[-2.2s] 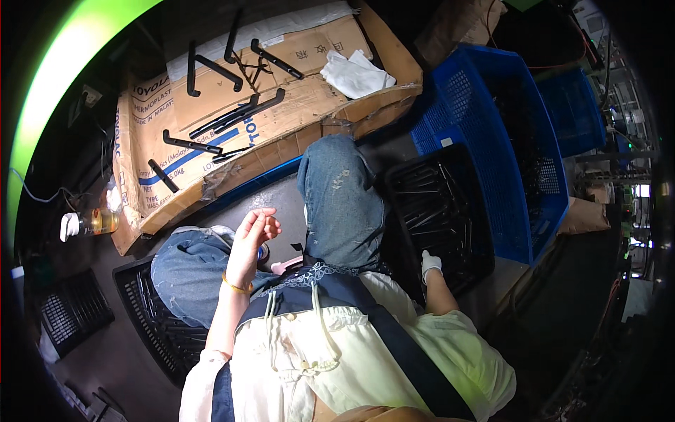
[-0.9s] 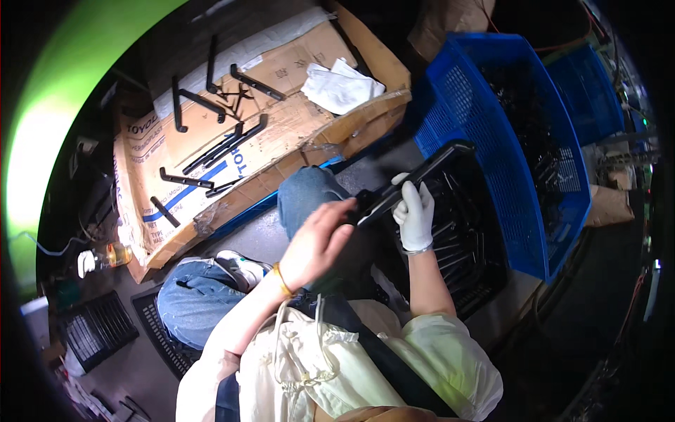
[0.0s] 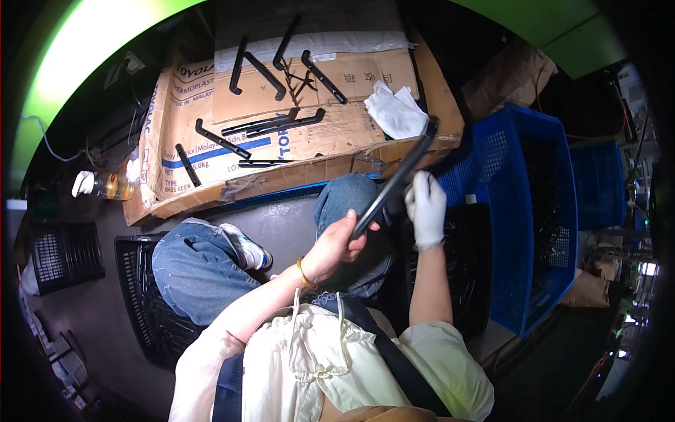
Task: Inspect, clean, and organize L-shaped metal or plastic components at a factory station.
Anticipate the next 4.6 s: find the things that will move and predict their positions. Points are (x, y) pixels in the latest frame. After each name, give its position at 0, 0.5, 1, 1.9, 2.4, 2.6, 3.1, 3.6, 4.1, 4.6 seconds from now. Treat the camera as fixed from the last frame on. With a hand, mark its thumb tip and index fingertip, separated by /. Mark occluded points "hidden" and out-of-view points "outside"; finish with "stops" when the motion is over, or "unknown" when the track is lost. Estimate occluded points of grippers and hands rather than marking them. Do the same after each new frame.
black L-shaped handle: (394, 180) (297, 146) (253, 139) (266, 140) (220, 191) (215, 198) (191, 225) (223, 218) (304, 227) (378, 226)
white wiping cloth: (395, 111) (395, 110) (396, 107) (281, 146) (266, 192) (262, 196) (375, 113) (417, 136) (434, 135) (434, 135)
left hand: (352, 211)/(376, 229) (284, 197)/(308, 194) (247, 189)/(266, 192) (259, 178)/(272, 176) (222, 184)/(231, 177) (217, 185)/(221, 186) (134, 226)/(140, 226) (161, 203)/(166, 202) (259, 168)/(269, 157) (296, 187)/(303, 171)
right hand: (418, 175)/(408, 185) (388, 129)/(397, 120) (389, 122)/(396, 114) (289, 168)/(304, 161) (286, 229)/(279, 215) (283, 232)/(276, 217) (388, 111)/(398, 105) (424, 127)/(430, 125) (326, 265)/(328, 254) (444, 237)/(440, 239)

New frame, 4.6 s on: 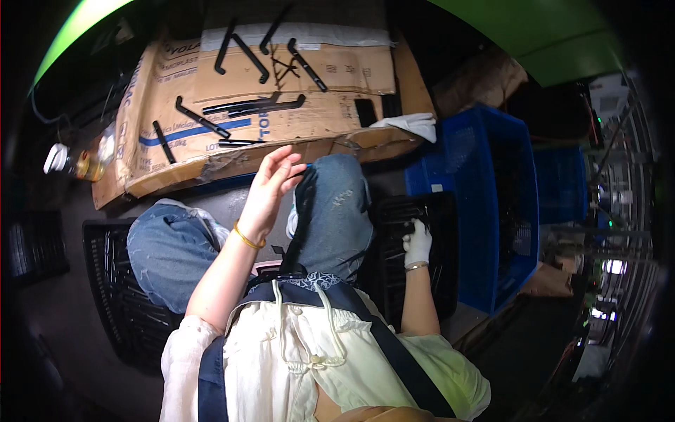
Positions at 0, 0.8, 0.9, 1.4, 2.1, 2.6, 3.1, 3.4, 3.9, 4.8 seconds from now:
black L-shaped handle: (361, 203) (418, 207) (418, 207) hidden hidden hidden hidden hidden hidden hidden
black L-shaped handle: (242, 142) (242, 142) (242, 142) (242, 142) (242, 142) (186, 132) (140, 133) (127, 155) (118, 196) (112, 216)
black L-shaped handle: (201, 119) (201, 119) (201, 119) (201, 119) (201, 119) (180, 114) (180, 125) stops
left hand: (286, 161)/(291, 148) (203, 182)/(197, 174) (203, 185)/(197, 177) (194, 153)/(189, 143) (236, 165)/(239, 153) (189, 170)/(183, 153) (176, 135)/(172, 140) (197, 161)/(226, 171) (224, 207)/(231, 196) (209, 238)/(222, 210)
right hand: (416, 219)/(412, 222) (394, 218)/(400, 216) (394, 219)/(400, 217) (407, 229)/(403, 235) (345, 176)/(340, 167) (348, 175)/(342, 166) (344, 169)/(340, 163) (267, 162)/(266, 156) (235, 180)/(237, 171) (234, 248)/(240, 249)

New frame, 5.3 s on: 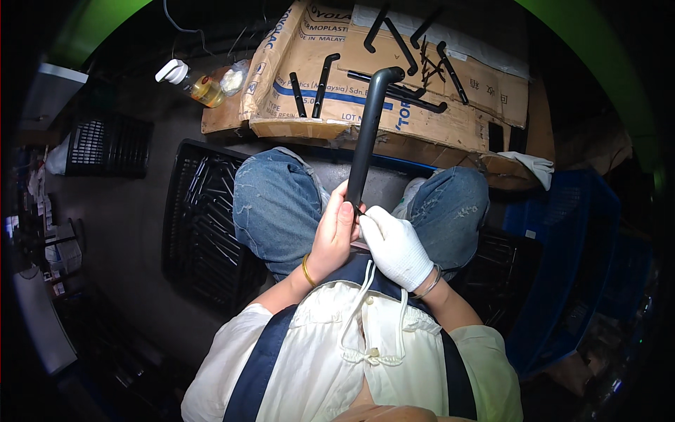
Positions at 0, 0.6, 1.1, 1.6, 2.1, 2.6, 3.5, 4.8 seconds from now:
black L-shaped handle: (366, 139) (379, 163) (378, 161) (387, 180) (395, 189) (385, 177) (412, 185) (425, 195)
small thin deburring tool: (361, 213) (400, 191) (397, 179) (361, 218) (359, 223) (356, 222) stops
left hand: (350, 203)/(357, 180) (348, 197)/(372, 199) (344, 184)/(372, 178) (345, 190)/(378, 189) (346, 192)/(381, 199) (336, 188)/(368, 185) (335, 191)/(364, 187) (341, 193)/(374, 193)
right hand: (364, 226)/(363, 223) (384, 190)/(389, 183) (394, 192)/(392, 184) (370, 225)/(373, 223) (365, 229)/(371, 227) (363, 229)/(369, 230) (354, 233)/(364, 233) (359, 233)/(367, 233)

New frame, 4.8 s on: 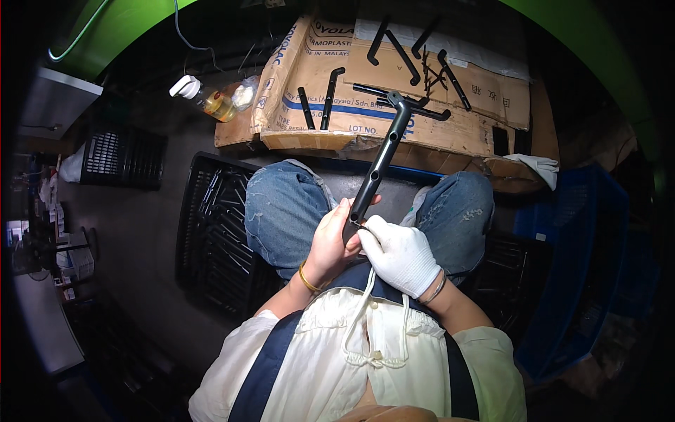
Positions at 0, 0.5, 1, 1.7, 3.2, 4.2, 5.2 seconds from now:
black L-shaped handle: (381, 164) (389, 215) (367, 214) (368, 217) (348, 208) (346, 209) (373, 196)
small thin deburring tool: (359, 225) (369, 220) (379, 214) (377, 217) (353, 228) (376, 203) hidden
left hand: (346, 198)/(378, 198) (364, 251)/(376, 232) (366, 219)/(377, 205) (371, 220)/(376, 208) (351, 229)/(351, 224) (321, 224)/(343, 228) (351, 171)/(377, 179)
right hand: (364, 236)/(372, 236) (414, 169)/(412, 164) (385, 222)/(383, 215) (384, 229)/(385, 225) (360, 239)/(361, 235) (367, 210)/(368, 205) (366, 248)/(375, 244)

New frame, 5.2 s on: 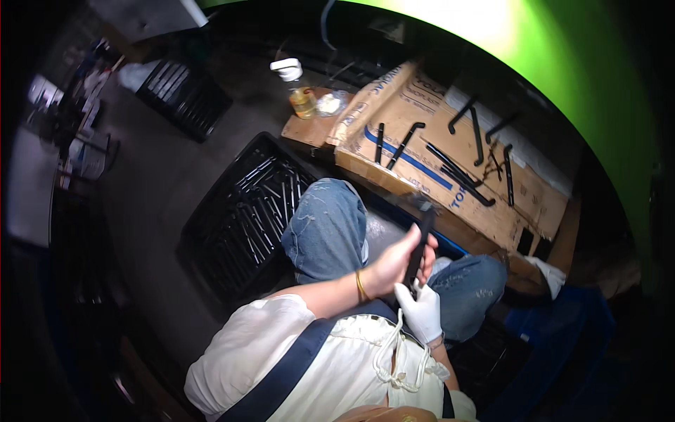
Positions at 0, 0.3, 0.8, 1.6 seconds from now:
black L-shaped handle: (419, 247) (252, 167) hidden hidden
black L-shaped handle: (403, 146) (403, 146) (403, 146) (425, 124)
left hand: (412, 219)/(430, 235) (245, 150)/(251, 149) (360, 124)/(360, 120) (411, 143)/(421, 148)
right hand: (393, 288)/(399, 287) (418, 272)/(415, 270) (495, 284)/(486, 284) (488, 277)/(480, 285)

